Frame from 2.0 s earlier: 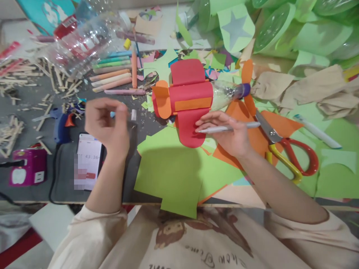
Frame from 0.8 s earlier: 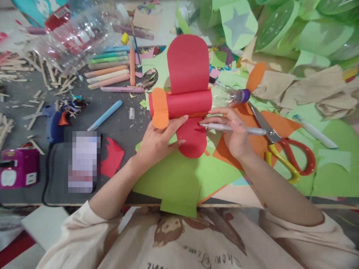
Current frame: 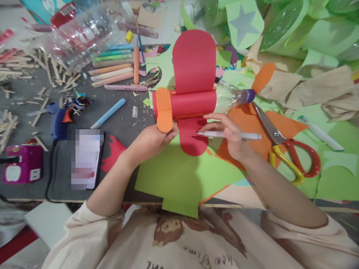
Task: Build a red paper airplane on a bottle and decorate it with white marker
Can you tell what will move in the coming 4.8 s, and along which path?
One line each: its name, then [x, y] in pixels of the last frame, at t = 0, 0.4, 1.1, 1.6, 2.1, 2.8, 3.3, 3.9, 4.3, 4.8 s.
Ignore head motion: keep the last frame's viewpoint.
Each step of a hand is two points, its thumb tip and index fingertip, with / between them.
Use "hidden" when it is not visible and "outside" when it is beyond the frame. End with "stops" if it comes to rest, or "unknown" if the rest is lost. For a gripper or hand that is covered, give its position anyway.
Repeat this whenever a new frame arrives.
white marker: [229, 135] [230, 134] [230, 133] [231, 132] [231, 132] [228, 131] [216, 141] [200, 150] [266, 135] [273, 125]
left hand: [175, 133]/[173, 138] [155, 136]/[162, 139] [143, 136]/[135, 146] [191, 159]/[191, 152] [186, 154]/[183, 153] [187, 159]/[187, 155] [189, 167]/[175, 175] [185, 147]/[188, 143] [182, 154]/[182, 161] [174, 167]/[180, 170]
right hand: [223, 128]/[203, 120] [225, 126]/[203, 120] [225, 124]/[203, 120] [226, 123]/[204, 119] [226, 124]/[204, 121] [212, 128]/[212, 129] [198, 143]/[193, 138] [188, 172]/[178, 134] [238, 126]/[232, 122] [245, 113]/[246, 115]

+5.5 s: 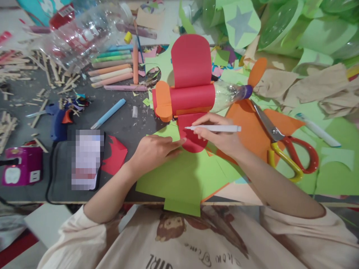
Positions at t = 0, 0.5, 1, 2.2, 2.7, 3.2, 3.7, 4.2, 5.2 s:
white marker: [214, 128] [205, 128] [204, 129] [214, 128] [223, 127] [231, 127] [240, 127] [237, 136] [229, 140]
right hand: [192, 129]/[194, 130] [187, 131]/[187, 130] [186, 132]/[185, 132] [195, 131]/[195, 132] [203, 129]/[203, 131] [209, 128]/[212, 132] [214, 125]/[219, 130] [212, 131]/[217, 131] [208, 136]/[213, 140]

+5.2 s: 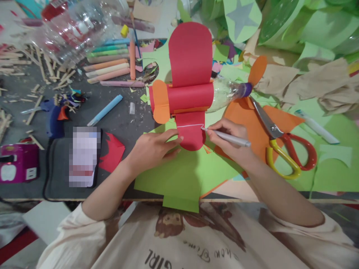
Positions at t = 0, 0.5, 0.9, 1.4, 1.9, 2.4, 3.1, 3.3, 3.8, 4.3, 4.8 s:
white marker: [227, 137] [223, 142] [219, 146] [214, 152] [209, 157] [226, 141] [216, 126] [215, 125] [213, 126] [213, 127] [213, 131]
right hand: [206, 133]/[211, 137] [201, 138]/[208, 142] [199, 142]/[205, 148] [195, 149]/[202, 155] [191, 152]/[197, 160] [199, 138]/[204, 141] [199, 124]/[198, 122] [198, 124]/[198, 121] [196, 126]/[195, 122] [196, 128]/[194, 127] [196, 131]/[195, 131]

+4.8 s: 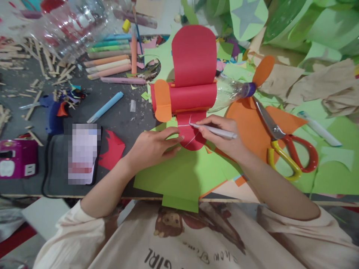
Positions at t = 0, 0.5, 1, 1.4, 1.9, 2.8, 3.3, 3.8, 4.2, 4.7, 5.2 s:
white marker: [214, 131] [213, 135] [212, 141] [211, 147] [229, 131] [216, 123] [220, 126] [226, 129] [226, 131] [244, 121] [203, 134]
right hand: [197, 130]/[196, 130] [195, 134]/[195, 138] [194, 141]/[195, 146] [194, 146]/[194, 153] [207, 128]/[204, 135] [196, 123]/[196, 120] [200, 124]/[201, 129] [207, 133]/[211, 139] [210, 137]/[216, 142] [227, 111]/[217, 127] [188, 134]/[185, 133]

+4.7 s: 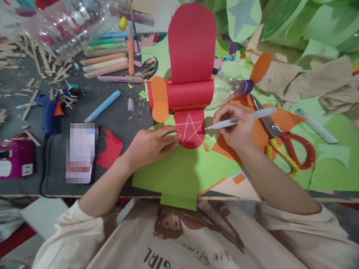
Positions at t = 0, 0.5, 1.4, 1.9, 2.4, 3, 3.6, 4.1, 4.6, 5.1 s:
white marker: [241, 119] [200, 132] [210, 134] [220, 133] [226, 132] [227, 123] [215, 120] [217, 121] [223, 123] [224, 126]
right hand: [224, 109]/[214, 126] [186, 133]/[182, 131] [193, 134]/[192, 137] [203, 136]/[208, 141] [207, 138]/[219, 142] [206, 120]/[202, 121] [195, 119]/[195, 117] [199, 121]/[196, 123] [205, 124]/[204, 130] [209, 132]/[211, 138]

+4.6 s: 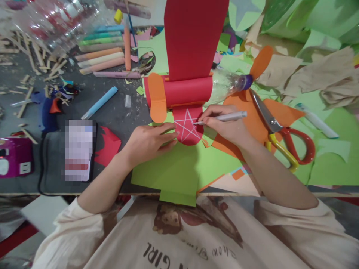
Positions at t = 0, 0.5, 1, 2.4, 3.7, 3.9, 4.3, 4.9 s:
white marker: [222, 118] [223, 122] [231, 118] [217, 122] [235, 109] [222, 115] [214, 116] [212, 117]
right hand: [203, 120]/[202, 126] [207, 128]/[210, 134] [212, 124]/[211, 129] [194, 124]/[204, 131] [212, 105]/[211, 119] [201, 113]/[200, 118] [194, 112]/[195, 114] [193, 115]/[193, 117]

